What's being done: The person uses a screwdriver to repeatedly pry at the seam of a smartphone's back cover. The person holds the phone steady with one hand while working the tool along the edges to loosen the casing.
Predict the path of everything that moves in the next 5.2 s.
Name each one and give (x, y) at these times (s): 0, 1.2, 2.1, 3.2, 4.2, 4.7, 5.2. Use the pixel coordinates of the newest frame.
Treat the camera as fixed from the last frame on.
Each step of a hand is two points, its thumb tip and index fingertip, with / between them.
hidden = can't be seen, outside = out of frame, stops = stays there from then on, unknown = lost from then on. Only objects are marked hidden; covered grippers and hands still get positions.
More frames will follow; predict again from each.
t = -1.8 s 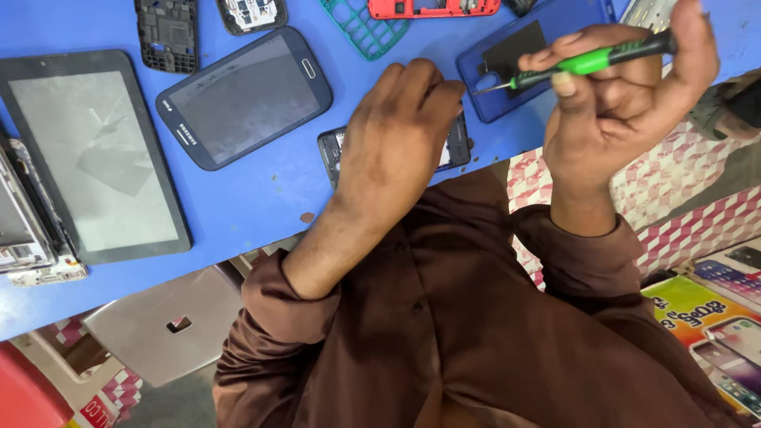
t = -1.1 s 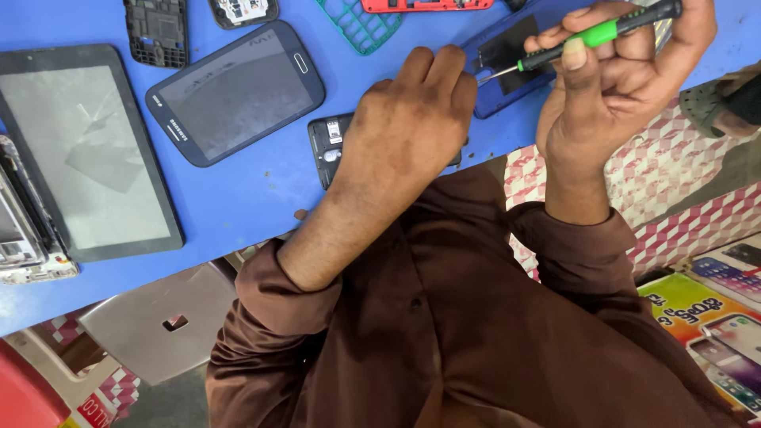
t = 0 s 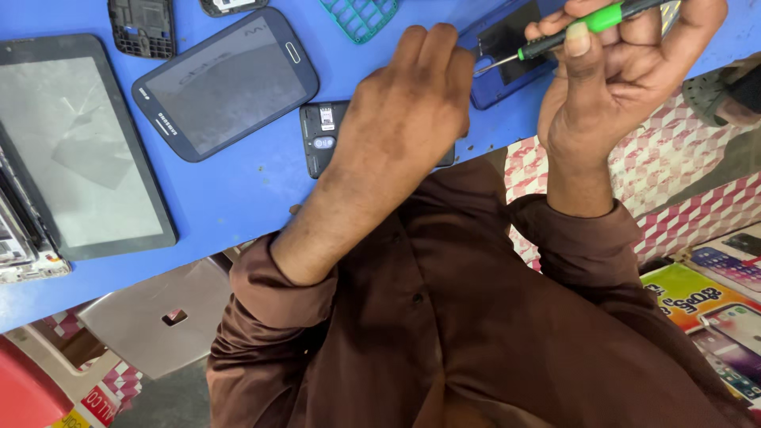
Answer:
green and black screwdriver: (589, 25) (551, 79) (525, 66) (460, 85) (472, 81) (484, 65) (485, 71)
left hand: (454, 110)/(447, 85) (371, 177)/(334, 112) (369, 193)/(333, 116) stops
right hand: (574, 33)/outside (543, 82)/(662, 32) (516, 67)/(620, 20) (431, 94)/(470, 52) (461, 94)/(523, 58) (466, 78)/(542, 9) (473, 79)/(549, 15)

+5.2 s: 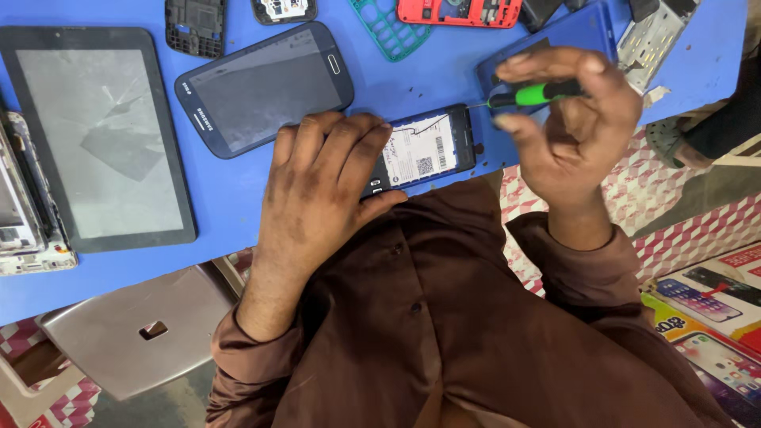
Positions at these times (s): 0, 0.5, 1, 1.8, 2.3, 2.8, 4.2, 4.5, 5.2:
green and black screwdriver: (528, 95) (569, 92) (532, 85) (537, 79) (541, 67) (514, 74) (521, 53) (521, 53) (554, 49)
left hand: (401, 199)/(380, 128) (400, 201)/(382, 130) (410, 130)/(412, 103) (428, 89)/(421, 95) (397, 98)/(400, 82) (393, 107)/(404, 94) (437, 120)/(431, 81) (438, 117)/(429, 77) (435, 125)/(430, 83)
right hand: (510, 103)/(595, 53) (551, 92)/(667, 61) (516, 81)/(626, 50) (521, 75)/(633, 48) (523, 70)/(631, 38) (499, 78)/(587, 32) (504, 54)/(599, 10) (506, 55)/(599, 12) (542, 48)/(642, 17)

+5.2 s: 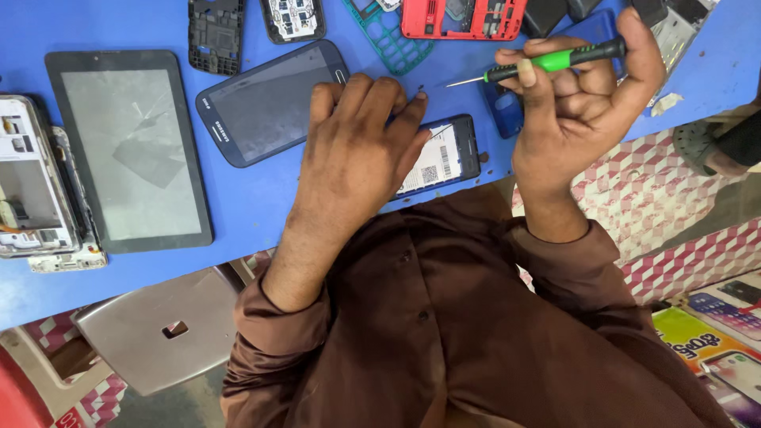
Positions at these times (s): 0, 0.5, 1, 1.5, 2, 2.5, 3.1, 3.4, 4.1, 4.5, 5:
green and black screwdriver: (541, 64) (539, 68) (546, 75) (561, 108) (529, 109) (513, 119) (516, 121) (511, 122) (511, 125) (509, 117) (493, 122)
left hand: (428, 138)/(420, 99) (414, 108)/(420, 90) (413, 104)/(393, 103) (397, 208)/(378, 144) (397, 209)/(374, 143) (394, 206)/(375, 142) (398, 203)/(373, 146) (397, 203)/(374, 146) (394, 205)/(373, 146) (394, 204)/(371, 146) (397, 204)/(377, 141)
right hand: (530, 64)/(624, 32) (526, 70)/(618, 34) (538, 73)/(637, 46) (546, 117)/(649, 83) (509, 106)/(601, 82) (490, 106)/(563, 96) (495, 110)/(567, 100) (491, 110)/(555, 103) (492, 115)/(553, 107) (502, 104)/(569, 87) (491, 113)/(551, 90)

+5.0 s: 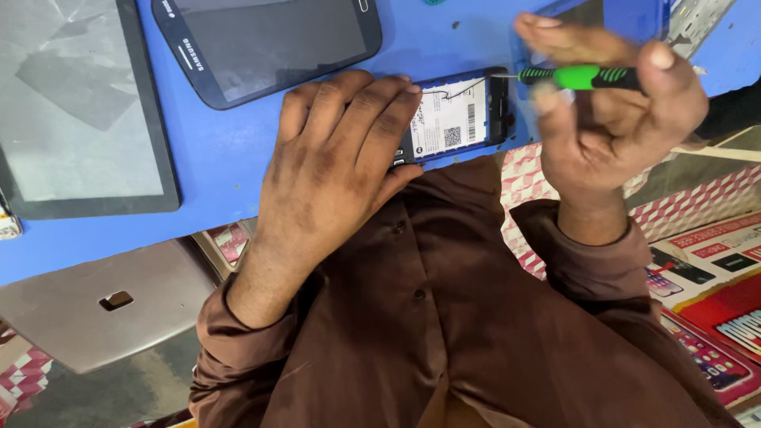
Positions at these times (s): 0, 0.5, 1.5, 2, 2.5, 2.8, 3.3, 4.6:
green and black screwdriver: (572, 77) (582, 67) (577, 69) (579, 62) (602, 59) (619, 64) (630, 54) (615, 47)
left hand: (415, 172)/(410, 88) (411, 169)/(398, 96) (413, 176)/(404, 95) (441, 122)/(462, 79) (467, 95)/(484, 72) (473, 95)/(485, 77) (476, 84)/(478, 78) (430, 36)/(439, 41)
right hand: (558, 67)/(691, 39) (567, 70)/(711, 40) (547, 90)/(683, 41) (570, 66)/(680, 24) (590, 62)/(711, 11) (607, 65)/(750, 18) (619, 62)/(724, 20) (607, 48)/(707, 2)

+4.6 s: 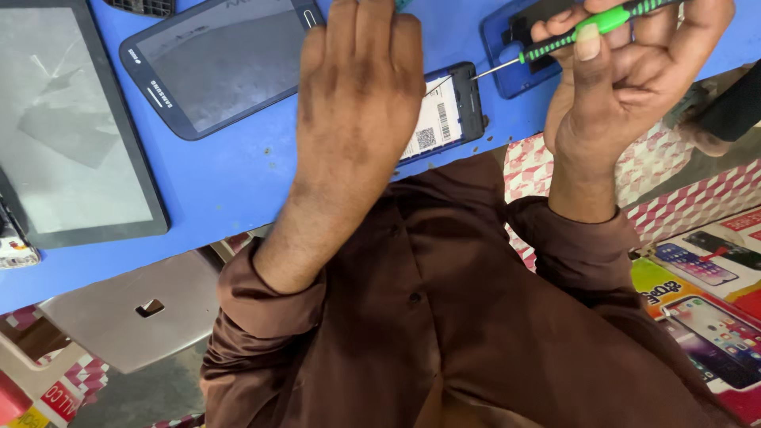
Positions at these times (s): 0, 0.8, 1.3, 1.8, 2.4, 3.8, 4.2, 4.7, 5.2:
green and black screwdriver: (590, 29) (591, 29) (584, 29) (591, 31) (600, 27) (554, 96) (538, 107) (514, 118) (515, 109)
left hand: (382, 45)/(389, 50) (398, 31)/(394, 38) (410, 30)/(407, 21) (380, 99)/(365, 69) (453, 113)/(405, 48) (375, 192)/(340, 103) (382, 188)/(344, 100) stops
right hand: (579, 32)/outside (590, 31)/outside (588, 32)/outside (600, 32)/outside (590, 31)/outside (535, 89)/(656, 58) (508, 114)/(633, 87) (486, 108)/(569, 108) (501, 117)/(563, 91)

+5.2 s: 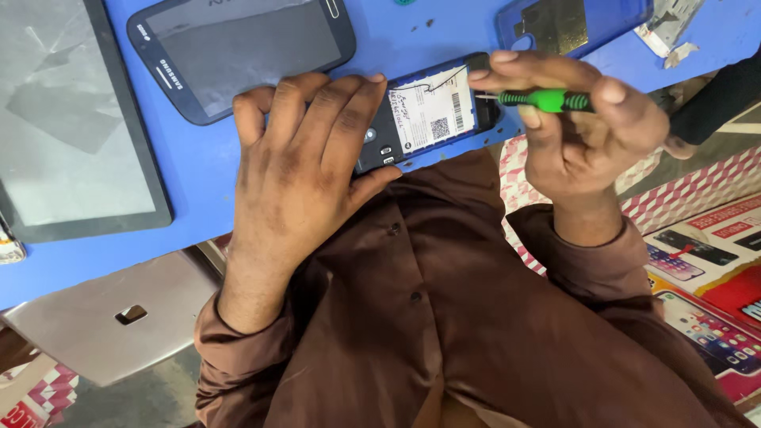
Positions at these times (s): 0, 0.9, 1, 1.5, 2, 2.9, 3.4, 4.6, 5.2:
green and black screwdriver: (542, 100) (544, 100) (546, 95) (541, 87) (542, 94) (549, 89) (564, 84) (606, 59) (606, 46)
left hand: (394, 177)/(368, 86) (392, 177)/(368, 89) (390, 178)/(366, 91) (386, 176)/(365, 83) (385, 178)/(364, 87) (385, 177)/(367, 86) (390, 177)/(360, 86) (453, 110)/(457, 104) (465, 105)/(455, 116)
right hand: (521, 111)/(600, 79) (514, 133)/(587, 94) (522, 112)/(609, 70) (511, 114)/(596, 67) (540, 118)/(613, 67) (526, 109)/(625, 49) (542, 99)/(660, 43) (586, 66)/(718, 19) (595, 50)/outside

